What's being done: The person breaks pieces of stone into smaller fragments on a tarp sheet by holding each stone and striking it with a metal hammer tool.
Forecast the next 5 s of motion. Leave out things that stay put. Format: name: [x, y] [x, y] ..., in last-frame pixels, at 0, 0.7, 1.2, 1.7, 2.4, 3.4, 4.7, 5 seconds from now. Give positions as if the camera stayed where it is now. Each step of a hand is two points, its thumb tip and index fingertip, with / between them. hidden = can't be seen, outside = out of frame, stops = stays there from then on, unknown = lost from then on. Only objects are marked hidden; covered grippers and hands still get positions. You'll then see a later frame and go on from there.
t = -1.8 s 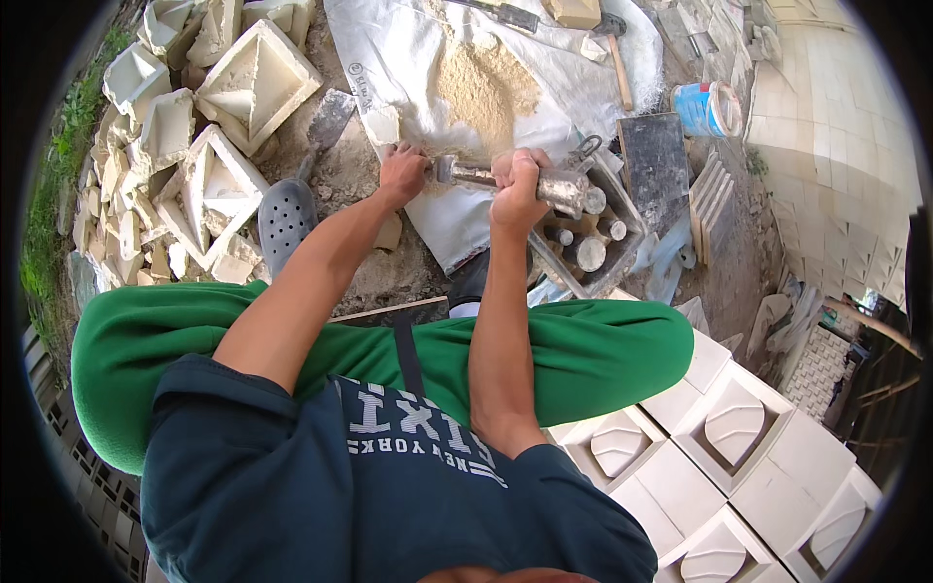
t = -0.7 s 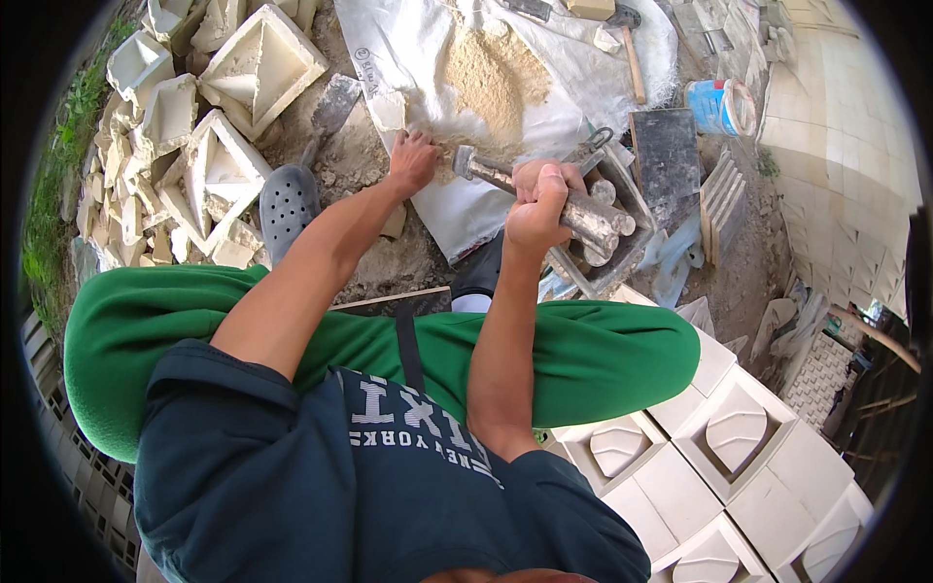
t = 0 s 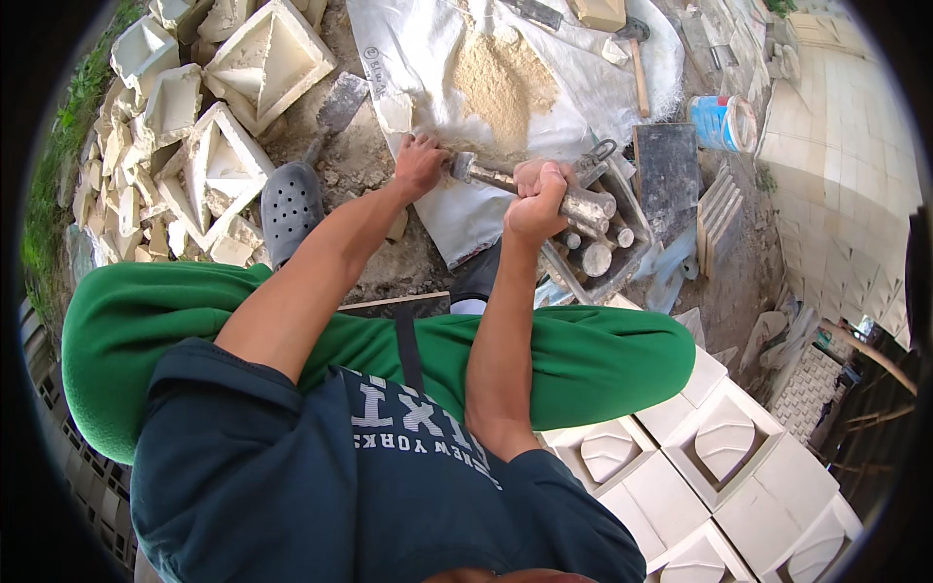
heavy metal hammer bar: [531, 187] [531, 185] [531, 200] [514, 183] [506, 189] [536, 211] [575, 210] [578, 227]
left hand: [444, 163]/[447, 157] [441, 159]/[443, 151] [434, 164]/[438, 151] [431, 166]/[438, 155] [430, 174]/[424, 173] [426, 173]/[427, 169] [458, 204]/[471, 172] [439, 189]/[445, 150]
right hand: [548, 168]/[542, 186] [538, 160]/[535, 183] [546, 177]/[540, 201] [521, 157]/[520, 183] [512, 158]/[501, 176] [544, 187]/[533, 204] [575, 184]/[562, 203] [580, 194]/[563, 212]

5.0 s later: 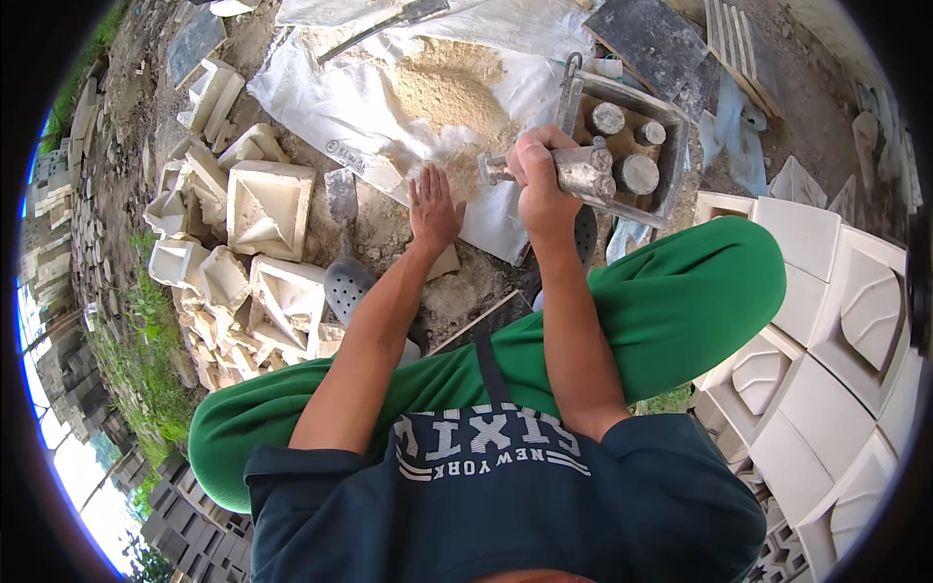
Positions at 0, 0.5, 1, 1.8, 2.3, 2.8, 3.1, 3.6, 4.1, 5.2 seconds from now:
heavy metal hammer bar: [544, 171] [495, 164] [484, 171] [501, 189] [490, 184] [461, 182] [476, 189] [450, 188] [448, 192] [413, 171]
left hand: [466, 206]/[445, 173] [477, 221]/[455, 191] [482, 225]/[453, 199] [466, 212]/[448, 186] [463, 220]/[449, 194] [464, 215]/[452, 189] [444, 207]/[441, 182] [426, 203]/[424, 180] stops
right hand: [518, 142]/[521, 168] [472, 145]/[482, 170] [462, 155]/[467, 175] [485, 162]/[484, 180] [487, 152]/[492, 173] [461, 162]/[470, 177] [470, 165]/[484, 184] [447, 164]/[460, 181] [443, 162]/[456, 180] [404, 140]/[425, 157]

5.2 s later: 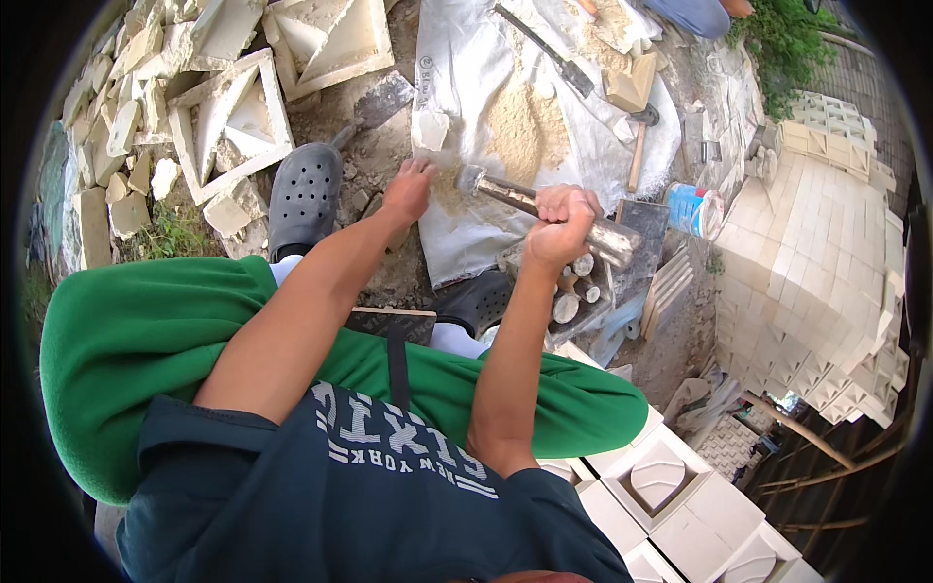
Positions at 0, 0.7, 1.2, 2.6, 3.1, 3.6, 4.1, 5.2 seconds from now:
heavy metal hammer bar: [548, 208] [549, 240] [555, 231] [572, 254] [558, 232] [555, 231] [550, 231] [549, 228]
left hand: [423, 187]/[436, 169] [422, 185]/[433, 169] [424, 184]/[434, 170] [444, 193]/[453, 179] [446, 192]/[447, 181] [440, 193]/[439, 187] stops
right hand: [574, 194]/[566, 214] [578, 227]/[568, 247] [575, 208]/[566, 227] [584, 237]/[573, 251] [571, 216]/[565, 236] [568, 215]/[560, 232] [556, 211]/[550, 226] [565, 205]/[560, 224]

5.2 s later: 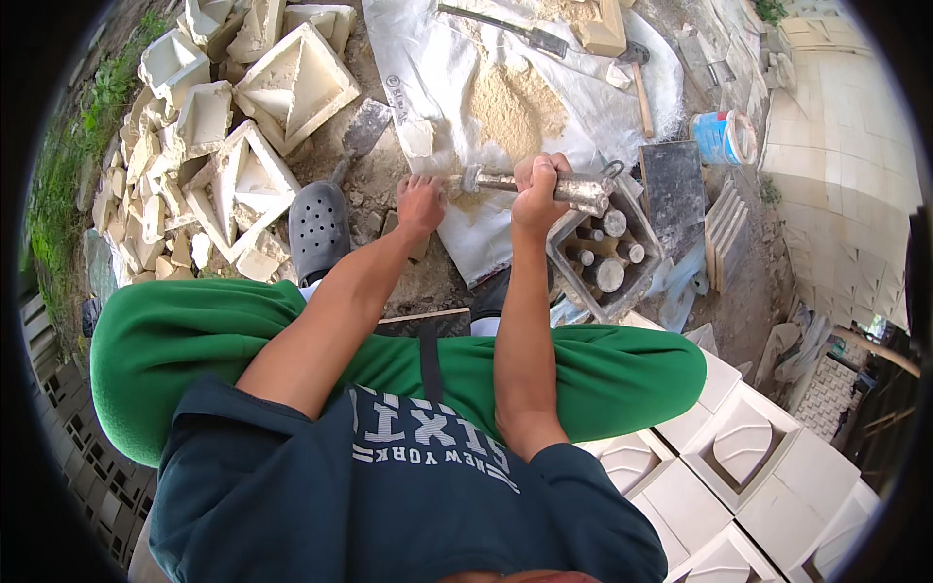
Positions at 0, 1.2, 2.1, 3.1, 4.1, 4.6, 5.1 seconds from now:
heavy metal hammer bar: [535, 187] [587, 226] [546, 194] [589, 231] [558, 212] [568, 220] [560, 211]
small cream stone chunk: hidden [461, 174] [448, 161] [458, 162] [446, 165] [449, 165] [445, 156]
left hand: [444, 190]/[445, 179] [478, 198]/[489, 191] [460, 190]/[465, 174] [471, 188]/[475, 184] [448, 189]/[456, 178] [455, 190]/[454, 190] [454, 174]/[461, 168]
right hand: [544, 158]/[546, 179] [599, 204]/[594, 218] [548, 177]/[548, 195] [602, 216]/[597, 233] [575, 190]/[572, 209] [589, 203]/[585, 221] [568, 191]/[565, 208]

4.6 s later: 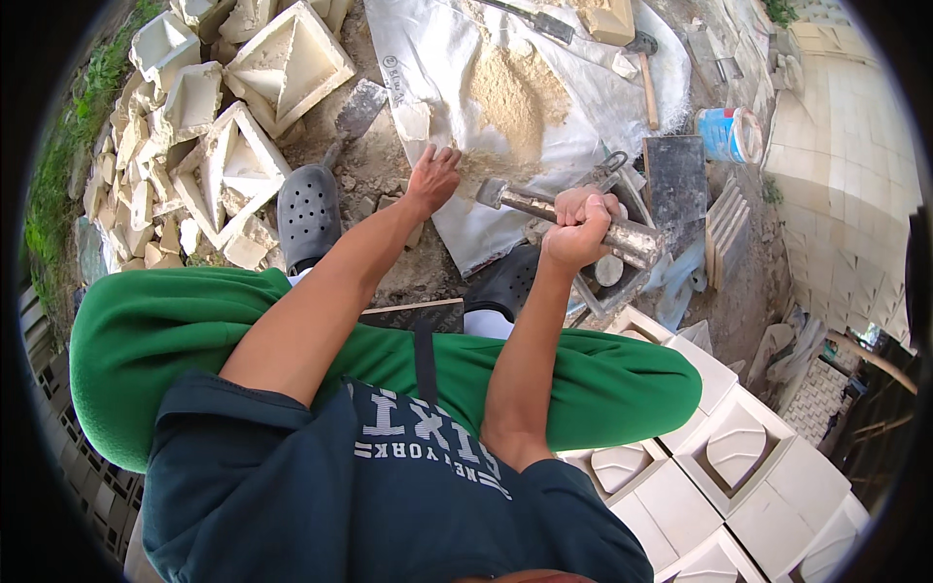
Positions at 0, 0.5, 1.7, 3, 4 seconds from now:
heavy metal hammer bar: [569, 216] [561, 205] [548, 196] [538, 190] [571, 206]
left hand: [450, 179]/[449, 179] [450, 162]/[457, 156] [442, 210]/[440, 210] [445, 204]/[445, 203] [449, 220]/[454, 214]
right hand: [591, 198]/[587, 217] [570, 185]/[565, 203] [558, 177]/[555, 196] [553, 165]/[551, 184] [584, 180]/[579, 196]

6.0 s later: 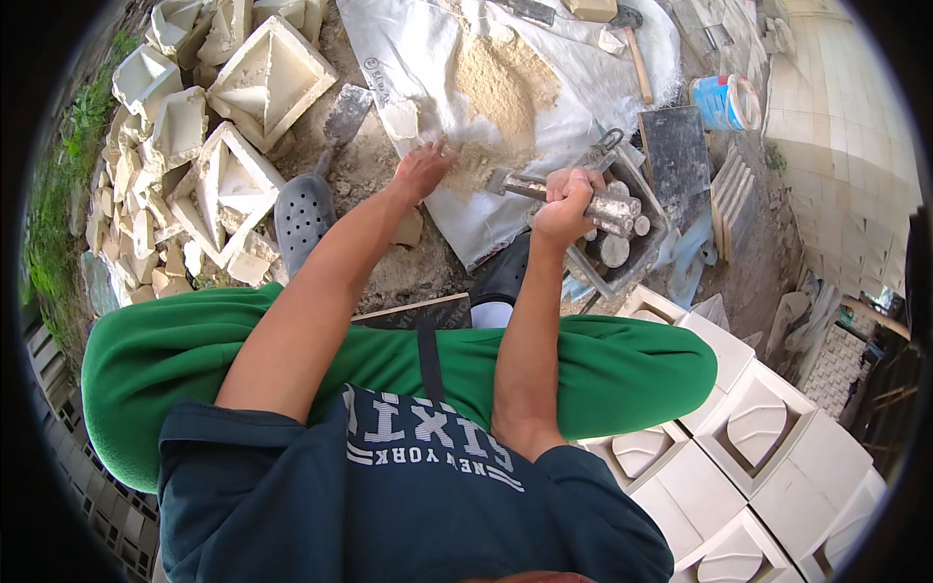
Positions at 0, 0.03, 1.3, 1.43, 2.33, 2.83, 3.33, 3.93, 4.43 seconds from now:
heavy metal hammer bar: [561, 197] [555, 194] [536, 173] [509, 163] [578, 199] [560, 186] [557, 181] [513, 163] [509, 166]
left hand: [437, 168]/[454, 157] [435, 168]/[453, 155] [426, 170]/[433, 149] [427, 171]/[435, 150] [440, 173]/[449, 161] [433, 173]/[438, 152] stops
right hand: [576, 174]/[571, 186] [572, 172]/[568, 186] [537, 147]/[533, 162] [509, 140]/[505, 154] [599, 178]/[594, 197] [568, 160]/[561, 173] [564, 157]/[557, 176] [515, 143]/[512, 159] [516, 146]/[509, 162]

